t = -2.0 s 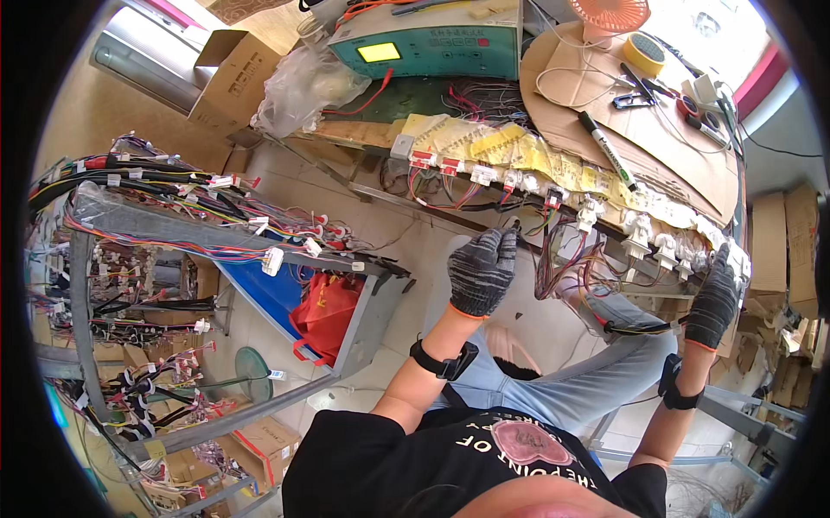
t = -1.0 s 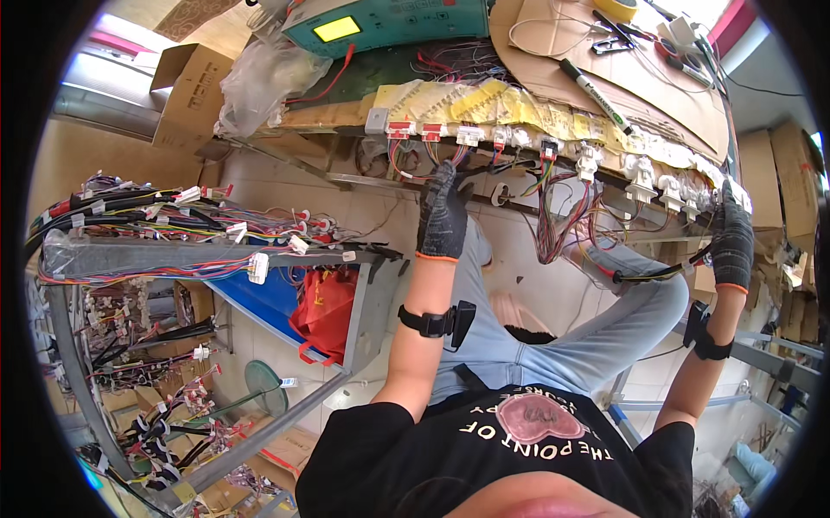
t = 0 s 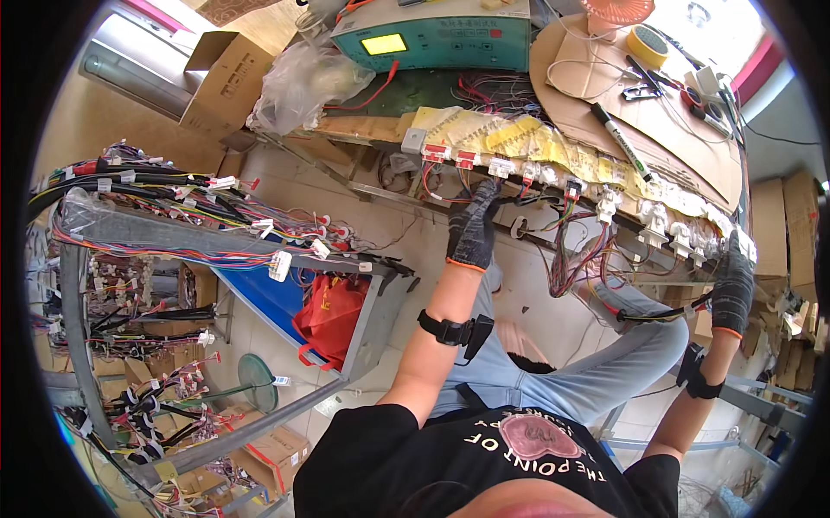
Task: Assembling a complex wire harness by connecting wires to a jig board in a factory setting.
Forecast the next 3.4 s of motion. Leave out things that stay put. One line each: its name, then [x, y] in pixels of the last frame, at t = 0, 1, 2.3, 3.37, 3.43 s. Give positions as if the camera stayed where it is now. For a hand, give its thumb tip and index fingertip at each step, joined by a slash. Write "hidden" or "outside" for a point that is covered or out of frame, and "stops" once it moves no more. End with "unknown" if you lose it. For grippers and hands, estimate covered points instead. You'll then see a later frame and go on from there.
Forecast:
left hand: [486, 184]/[489, 178] [442, 181]/[456, 180] [447, 181]/[469, 173] [517, 160]/[525, 132] [560, 142]/[575, 117]
right hand: [735, 253]/[739, 229] [727, 257]/[736, 237] [712, 269]/[722, 266] [713, 267]/[729, 256] [710, 271]/[730, 259]

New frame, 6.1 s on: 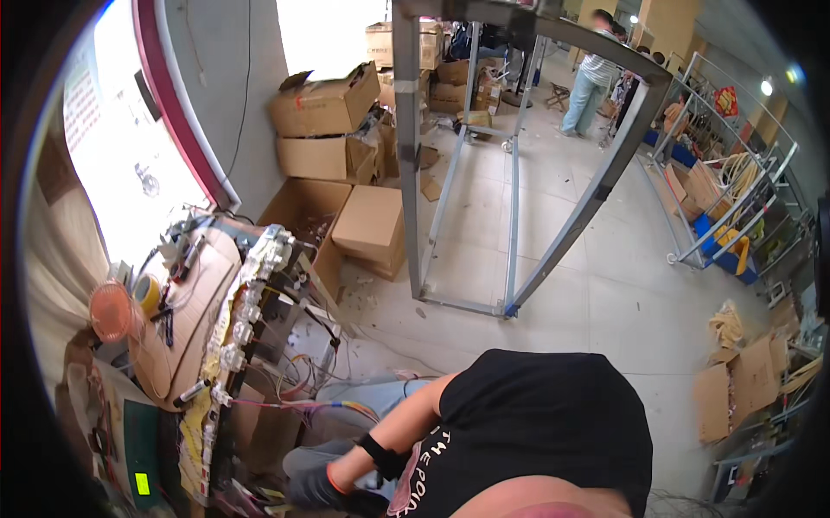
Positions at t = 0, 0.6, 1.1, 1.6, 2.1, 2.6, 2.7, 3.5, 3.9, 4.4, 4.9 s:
multicolored wire harness: [344, 408] [308, 483] [304, 420] [400, 431] [389, 436] [389, 422] [386, 396] [474, 25] [486, 28] stops
left hand: [319, 447]/[308, 439] [327, 452]/[310, 441] [320, 453]/[289, 457] [428, 471]/[409, 461] [383, 480]/[365, 470] [389, 467]/[386, 463] [390, 438]/[387, 415] outside [313, 26]/[322, 18] [333, 113]/[328, 92] unknown
right hand: [298, 494]/[300, 488] [223, 311]/[231, 300] [218, 249]/[198, 239] [254, 381]/[268, 388] [277, 254]/[287, 250] [276, 294]/[278, 279] [316, 320]/[306, 310] [665, 89]/[670, 85] [651, 87]/[645, 73] [473, 239]/[470, 225] [392, 365]/[370, 355]

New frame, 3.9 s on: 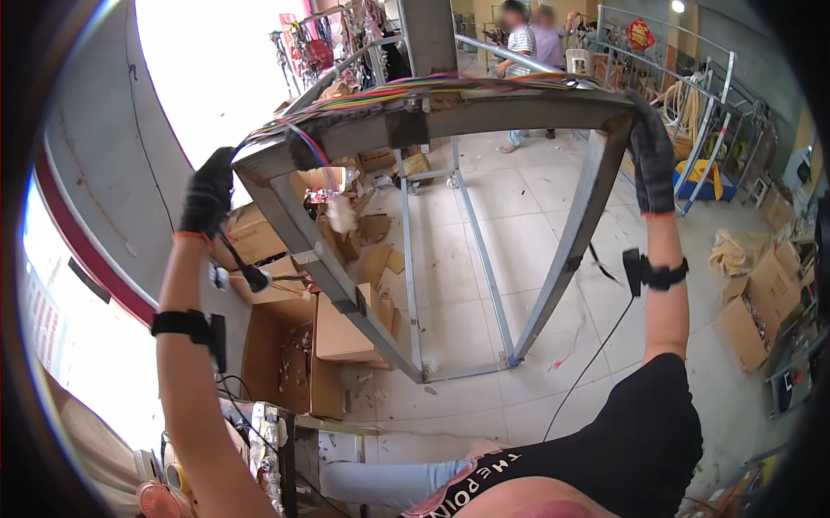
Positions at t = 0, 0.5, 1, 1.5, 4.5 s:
left hand: [208, 164]/[215, 148] [271, 259]/[257, 233] unknown
right hand: [633, 117]/[621, 97] [468, 379]/[460, 366] [425, 482]/[402, 476] outside [261, 485]/[256, 505]

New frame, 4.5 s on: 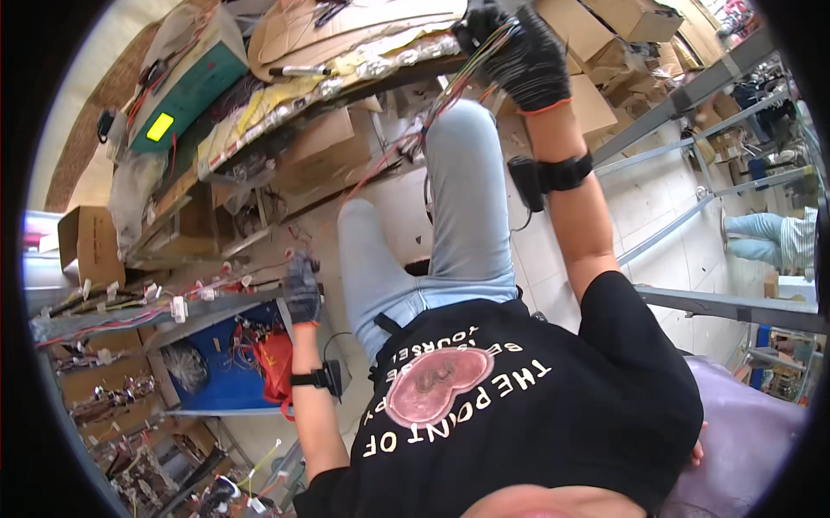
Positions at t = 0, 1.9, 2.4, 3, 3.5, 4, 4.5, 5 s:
multicolored wire harness: [409, 142] [531, 46] [451, 213] [343, 291] [309, 330] [288, 304] [281, 293] [324, 298]
left hand: [304, 259]/[307, 253] [229, 131]/[214, 98] [329, 272]/[324, 252] [296, 264]/[307, 258] [268, 341]/[265, 301] [287, 308]/[279, 289] [296, 296]/[287, 281] [275, 279]/[269, 267]
right hand: [509, 16]/[468, 11] [693, 104]/[686, 100] [671, 141]/[666, 136] [357, 293]/[338, 286] [283, 202]/[272, 199] [238, 181]/[237, 184] [229, 176]/[234, 178] [210, 195]/[215, 197]

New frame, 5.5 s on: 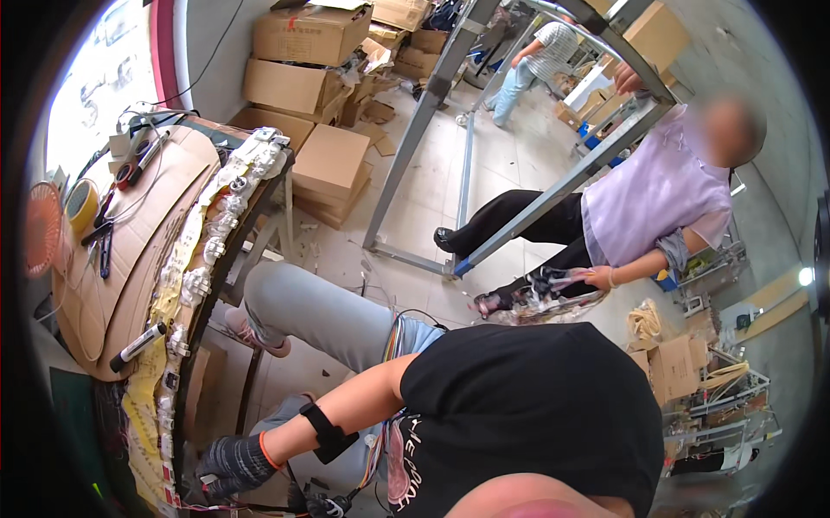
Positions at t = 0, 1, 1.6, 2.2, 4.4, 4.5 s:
multicolored wire harness: [370, 460] [319, 486] [304, 495] [307, 489] [282, 452] [282, 453]
left hand: [301, 471]/[285, 463] [303, 478]/[281, 473] [295, 482]/[277, 480] [288, 483]/[268, 479] [270, 506]/[260, 501] [273, 512]/[263, 506]
right hand: [223, 494]/[215, 484] [200, 466]/[203, 464] [191, 476]/[191, 477] [210, 468]/[192, 461] [187, 425]/[195, 434] [186, 423]/[195, 432]

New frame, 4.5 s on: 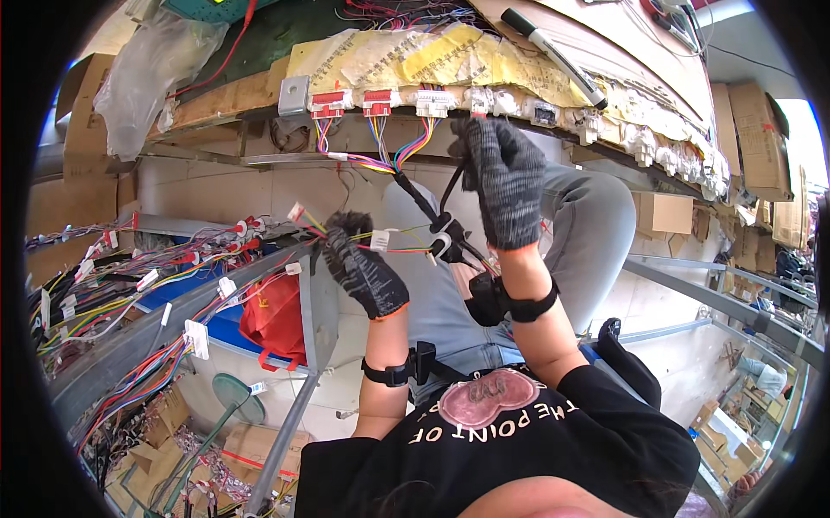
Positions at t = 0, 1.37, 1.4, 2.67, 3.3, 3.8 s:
multicolored wire harness: [460, 253] [507, 268] [502, 262] [547, 226] [556, 258] [557, 303]
left hand: [346, 231]/[346, 214] [471, 312]/[467, 294] [476, 314]/[474, 296] [459, 261]/[470, 259] [588, 296]/[594, 279] [567, 311]/[553, 297]
right hand: [478, 124]/[459, 133] [539, 149]/[529, 149] [532, 174]/[530, 160] [561, 160]/[586, 144] [574, 349]/[556, 344] [514, 368]/[504, 353]

